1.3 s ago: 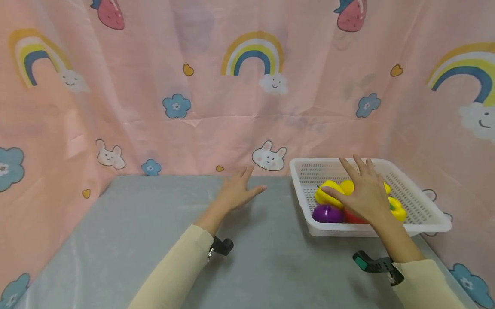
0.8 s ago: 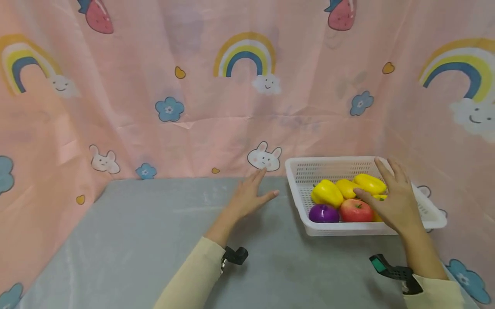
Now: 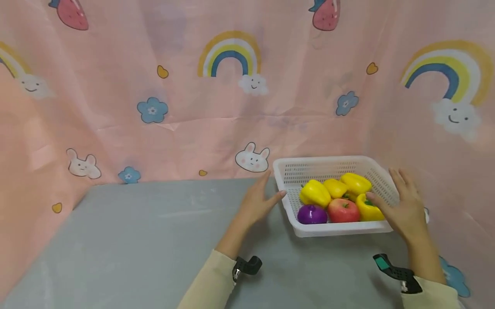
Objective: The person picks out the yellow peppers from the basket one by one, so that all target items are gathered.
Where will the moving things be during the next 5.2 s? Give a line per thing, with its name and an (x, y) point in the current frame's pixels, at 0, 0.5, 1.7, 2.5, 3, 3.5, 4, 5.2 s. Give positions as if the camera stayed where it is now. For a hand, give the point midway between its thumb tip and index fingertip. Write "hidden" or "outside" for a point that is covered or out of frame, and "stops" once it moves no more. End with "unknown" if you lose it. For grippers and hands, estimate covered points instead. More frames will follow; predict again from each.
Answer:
white plastic basket: (346, 195) (346, 195) (345, 194) (322, 186) (297, 184) (268, 184) (248, 186) (233, 191)
yellow bell pepper: (315, 194) (315, 194) (315, 194) (293, 187) (270, 184) (245, 185) (227, 186) (214, 191)
yellow bell pepper: (370, 208) (370, 208) (370, 208) (347, 198) (321, 195) (293, 196) (274, 199) (260, 202)
left hand: (284, 180) (293, 188) (294, 194) (272, 187) (243, 186) (216, 188) (195, 189) (180, 192)
right hand: (388, 181) (403, 184) (408, 194) (383, 186) (353, 182) (324, 185) (304, 192) (291, 196)

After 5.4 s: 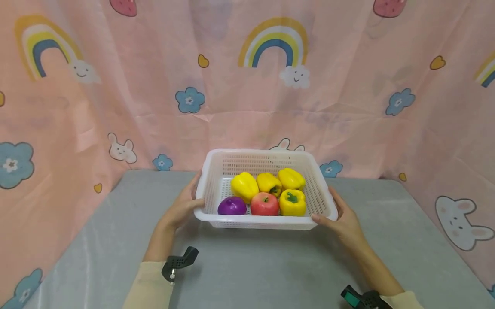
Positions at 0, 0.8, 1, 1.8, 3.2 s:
left hand: (211, 186) (211, 186) (212, 186) (212, 184) (253, 161)
right hand: (327, 198) (328, 174) (329, 173) (328, 180) (327, 179)

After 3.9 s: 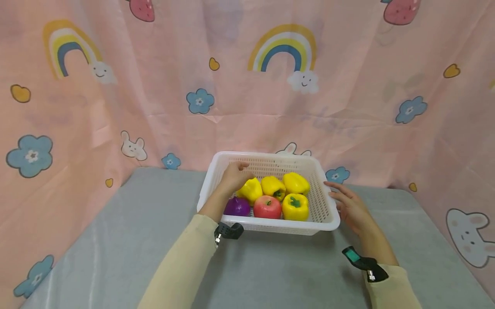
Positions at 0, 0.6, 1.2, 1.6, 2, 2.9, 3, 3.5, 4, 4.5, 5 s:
yellow bell pepper: (250, 190) (250, 190) (250, 189) (250, 188) (251, 188) (252, 190) (252, 190) (253, 184) (240, 170) (216, 167) (195, 163)
left hand: (257, 169) (256, 174) (255, 178) (256, 182) (257, 180) (263, 178) (264, 178) (264, 172) (251, 159) (224, 158) (200, 154)

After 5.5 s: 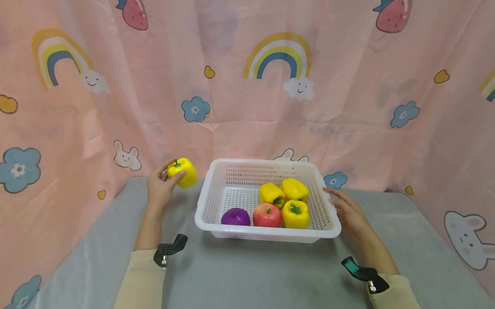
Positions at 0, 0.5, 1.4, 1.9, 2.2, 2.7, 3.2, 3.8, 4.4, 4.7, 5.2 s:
yellow bell pepper: (183, 173) (184, 181) (187, 187) (187, 188) (187, 187) (188, 185) (191, 185) (189, 184) stops
left hand: (188, 164) (190, 173) (196, 178) (193, 178) (195, 179) (195, 178) (199, 180) (198, 179) (195, 177) (195, 172) (202, 167)

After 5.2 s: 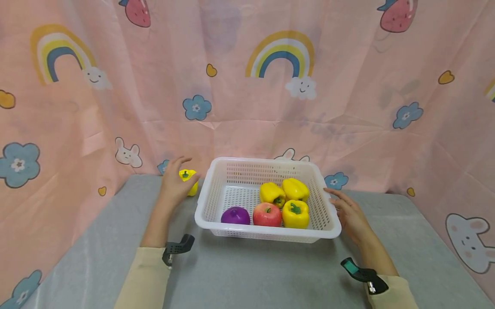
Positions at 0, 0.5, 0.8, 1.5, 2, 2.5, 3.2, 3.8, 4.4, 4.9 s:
left hand: (203, 166) (214, 164) (231, 166) (277, 173) (306, 181) (308, 194) (307, 203) (305, 205) (306, 208) (305, 210)

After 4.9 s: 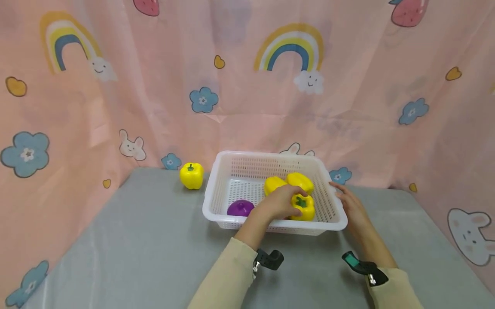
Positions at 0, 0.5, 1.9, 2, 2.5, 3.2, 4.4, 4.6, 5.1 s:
yellow bell pepper: (302, 208) (302, 208) (302, 209) (302, 209) (303, 209) (310, 208) (297, 200) (289, 196) (264, 190)
left hand: (311, 205) (312, 206) (312, 208) (313, 208) (312, 206) (318, 204) (304, 193) (296, 190) (270, 185)

